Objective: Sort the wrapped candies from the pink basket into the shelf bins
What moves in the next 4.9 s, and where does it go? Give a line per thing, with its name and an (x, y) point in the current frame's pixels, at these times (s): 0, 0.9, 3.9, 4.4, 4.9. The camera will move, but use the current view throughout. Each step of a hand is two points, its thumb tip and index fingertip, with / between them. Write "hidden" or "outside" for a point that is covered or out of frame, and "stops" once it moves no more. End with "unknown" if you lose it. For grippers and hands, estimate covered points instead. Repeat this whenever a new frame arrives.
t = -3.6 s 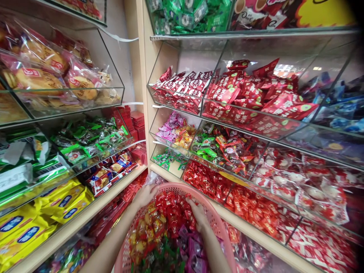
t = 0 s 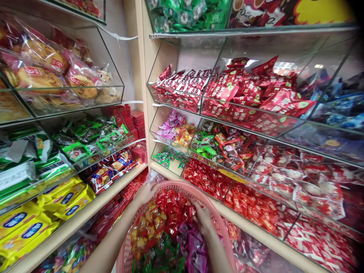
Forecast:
handful of red wrapped candies: (193, 212) (196, 204) (204, 177) (204, 176) (208, 177)
right hand: (192, 201)/(192, 200) (192, 198)/(192, 198) (194, 183)/(202, 173) (200, 176)/(204, 172) (210, 169)/(207, 167)

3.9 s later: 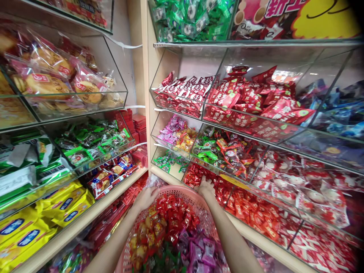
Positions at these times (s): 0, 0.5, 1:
right hand: (195, 187)/(203, 177) (201, 180)/(205, 176) (212, 173)/(209, 172)

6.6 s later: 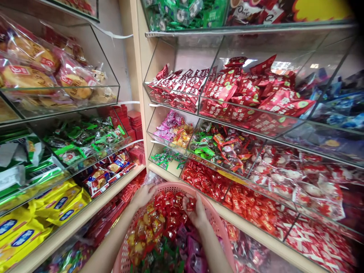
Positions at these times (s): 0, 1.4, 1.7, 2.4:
handful of red wrapped candies: (191, 204) (191, 212) (200, 209) (201, 195)
right hand: (195, 192)/(189, 195) (190, 198)/(190, 197) (200, 205)/(197, 198) (199, 192)/(197, 189)

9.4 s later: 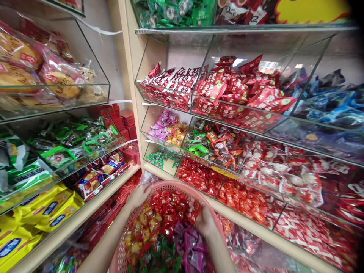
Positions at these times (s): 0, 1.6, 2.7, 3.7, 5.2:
handful of red wrapped candies: (195, 210) (197, 210) (179, 194) (199, 174) hidden
right hand: (197, 201)/(193, 200) (196, 202)/(198, 201) (179, 186)/(179, 183) (194, 173)/(205, 169) (195, 172)/(195, 167)

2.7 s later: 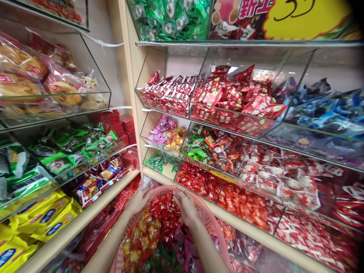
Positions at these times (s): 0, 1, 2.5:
handful of red wrapped candies: (179, 199) (198, 178) hidden
right hand: (178, 191)/(179, 188) (194, 178)/(204, 173) (194, 176)/(194, 171)

